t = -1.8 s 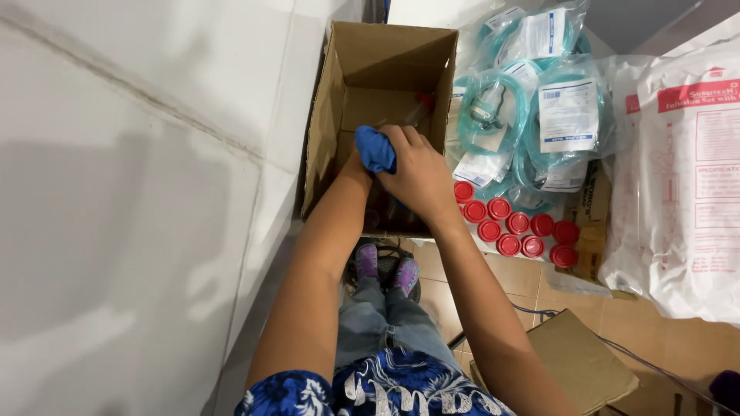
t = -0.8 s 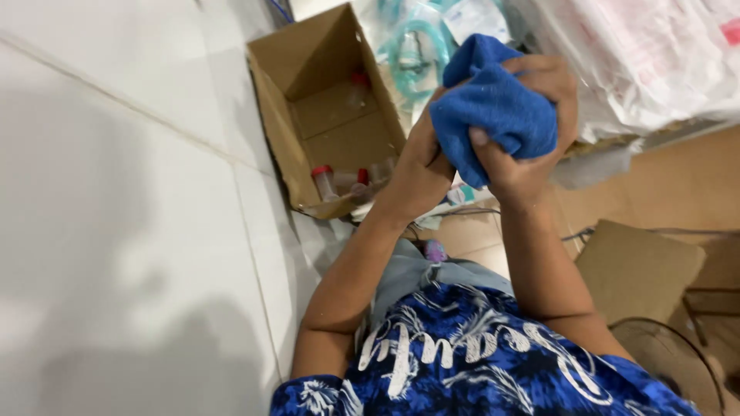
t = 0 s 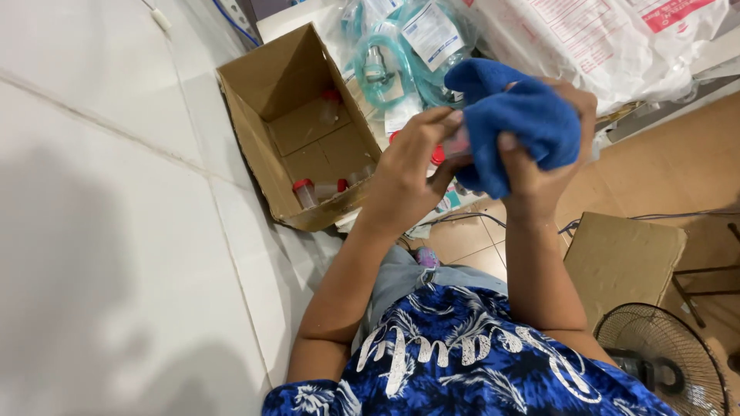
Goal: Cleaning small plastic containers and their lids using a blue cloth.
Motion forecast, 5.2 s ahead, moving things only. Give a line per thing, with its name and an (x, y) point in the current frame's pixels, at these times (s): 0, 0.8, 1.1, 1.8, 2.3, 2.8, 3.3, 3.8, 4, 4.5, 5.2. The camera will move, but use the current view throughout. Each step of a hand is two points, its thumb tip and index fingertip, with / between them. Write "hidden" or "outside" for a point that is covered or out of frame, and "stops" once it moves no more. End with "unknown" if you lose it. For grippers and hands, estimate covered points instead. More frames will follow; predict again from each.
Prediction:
blue cloth: (517, 124) (487, 135) (529, 135) (472, 145) (464, 125) (369, 151) (309, 187) (306, 175) (295, 245) (309, 237) (308, 247)
clear plastic container with red lid: (458, 141) (436, 155) (434, 134) (427, 153) (417, 152) (333, 169) (298, 218) (268, 261) (263, 257) (273, 256) (279, 274)
left hand: (460, 161)/(454, 121) (441, 174)/(446, 133) (447, 159)/(428, 105) (425, 166)/(425, 123) (410, 162)/(416, 128) (342, 170)/(325, 139) (314, 225)/(282, 198) (288, 264)/(259, 248) (307, 244)/(239, 248) (283, 277)/(256, 246) (308, 278)/(252, 271)
right hand: (504, 137)/(535, 97) (469, 150)/(507, 104) (579, 141)/(549, 115) (453, 177)/(482, 100) (449, 133)/(482, 95) (349, 169)/(369, 119) (316, 214)/(287, 162) (314, 175)/(303, 147) (314, 270)/(269, 226) (319, 264)/(285, 229) (315, 270)/(285, 234)

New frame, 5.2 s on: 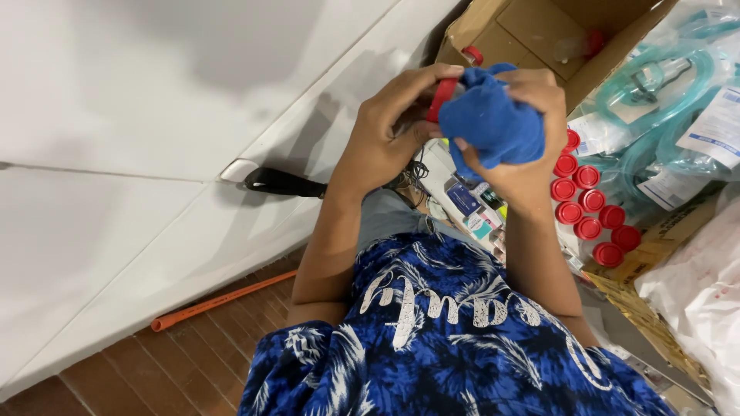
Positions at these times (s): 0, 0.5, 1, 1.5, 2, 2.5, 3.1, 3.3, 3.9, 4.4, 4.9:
blue cloth: (490, 121) (484, 114) (545, 90) (531, 86) (502, 91) (450, 113) (455, 115) (449, 118) (447, 139) (437, 155) (470, 88)
clear plastic container with red lid: (449, 101) (446, 92) (458, 91) (442, 102) (415, 102) (414, 89) (419, 84) (421, 82) (415, 127) (399, 130) (403, 100)
left hand: (457, 136)/(456, 69) (450, 121)/(453, 63) (439, 119)/(425, 64) (420, 115)/(424, 57) (398, 118)/(398, 61) (418, 109)/(440, 63) (405, 105)/(427, 67) (409, 105)/(413, 53) (395, 138)/(427, 97) (417, 153)/(419, 115) (409, 127)/(394, 60)
right hand: (452, 139)/(509, 89) (449, 135)/(499, 87) (558, 105)/(541, 57) (512, 95)/(542, 61) (467, 102)/(522, 52) (420, 133)/(457, 56) (447, 137)/(453, 73) (412, 144)/(454, 68) (441, 161)/(435, 97) (418, 180)/(440, 116) (456, 95)/(464, 64)

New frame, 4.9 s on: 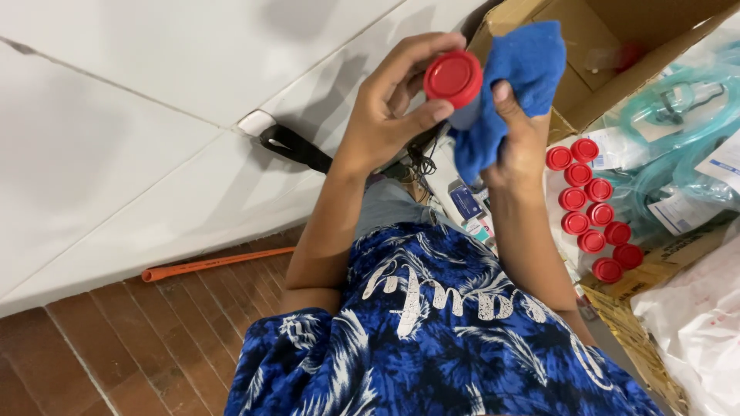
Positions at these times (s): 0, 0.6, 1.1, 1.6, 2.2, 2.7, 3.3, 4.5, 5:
blue cloth: (515, 87) (482, 64) (531, 56) (535, 59) (538, 66) (539, 64) (531, 63) (540, 68) (566, 188)
clear plastic container with red lid: (456, 84) hidden hidden (462, 28) (454, 48) (453, 43) (442, 51) (469, 66) (553, 142)
left hand: (457, 112)/(454, 41) (470, 72)/(477, 20) (476, 52)/(482, 6) (484, 70)/outside (481, 94)/(453, 8) (444, 75)/(420, 5) (439, 74)/(421, 8) (474, 110)/(468, 69) (552, 153)/(536, 171)
right hand: (500, 91)/(512, 62) (448, 80)/(502, 24) (506, 51)/(546, 1) (574, 36)/outside (481, 80)/(553, 1) (534, 71)/(533, 16) (490, 77)/(510, 27) (502, 67)/(575, 20) (531, 201)/(579, 172)

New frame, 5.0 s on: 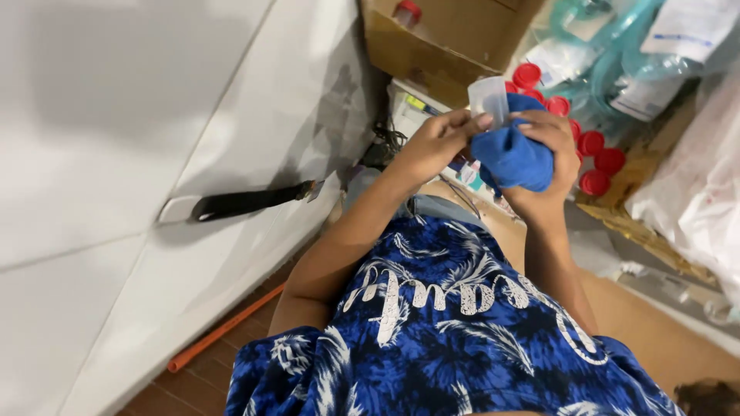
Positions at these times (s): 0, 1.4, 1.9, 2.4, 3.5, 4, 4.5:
blue cloth: (513, 150) (509, 160) outside hidden outside (363, 102) (433, 108)
clear plastic container with red lid: (488, 106) (521, 134) stops
clear plastic container with red lid: (406, 14) (406, 14) (406, 14) hidden outside (402, 34) (368, 130)
left hand: (489, 120)/(484, 139) (506, 124)/(488, 121) (457, 30)/(455, 19) outside outside (363, 129)/(324, 80) (351, 151)/(334, 100)
right hand: (485, 175)/(520, 129) (491, 160)/(519, 149) outside unknown

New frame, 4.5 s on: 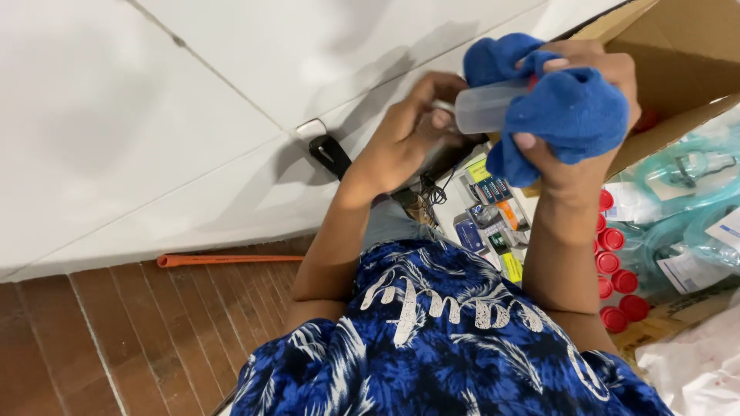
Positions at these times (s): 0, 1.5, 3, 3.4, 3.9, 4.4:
blue cloth: (555, 110) (513, 105) (522, 99) (548, 59) (495, 99) (487, 112)
clear plastic container with red lid: (495, 106) (453, 104) (449, 101) (470, 108) (425, 95) (433, 104)
left hand: (463, 122)/(463, 81) (462, 126)/(458, 85) (448, 124)/(436, 88) (469, 140)/(449, 93) (462, 133)/(433, 58) (451, 132)/(444, 78)
right hand: (500, 134)/(545, 69) (474, 120)/(515, 77) (486, 121)/(534, 50) (517, 58)/(536, 36) (474, 131)/(489, 55) (447, 131)/(498, 76)

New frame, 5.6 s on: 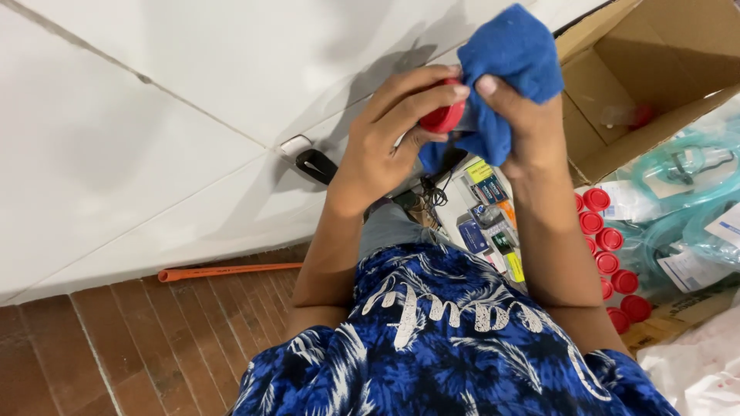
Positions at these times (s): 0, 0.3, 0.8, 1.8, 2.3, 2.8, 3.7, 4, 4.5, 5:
blue cloth: (506, 75) (480, 118) (472, 114) (514, 95) (562, 82) (553, 77) (505, 116) (530, 93) (488, 122) (483, 134)
clear plastic container with red lid: (446, 107) (434, 101) (422, 98) (460, 103) (469, 93) (463, 96) (448, 95) (445, 95) (466, 87) (448, 109)
left hand: (452, 124)/(460, 86) (442, 131)/(440, 67) (434, 126)/(425, 56) (440, 123)/(434, 68) (456, 108)/(450, 48) (445, 110)/(435, 48) (445, 115)/(441, 59) (439, 108)/(430, 50) (450, 119)/(453, 65) (463, 135)/(467, 78)
right hand: (485, 92)/(497, 53) (448, 146)/(483, 78) (441, 139)/(474, 69) (533, 81)/(506, 50) (523, 98)/(553, 70) (519, 94)/(556, 56) (481, 127)/(519, 81) (496, 120)/(523, 69) (456, 142)/(483, 53) (459, 168)/(494, 102)

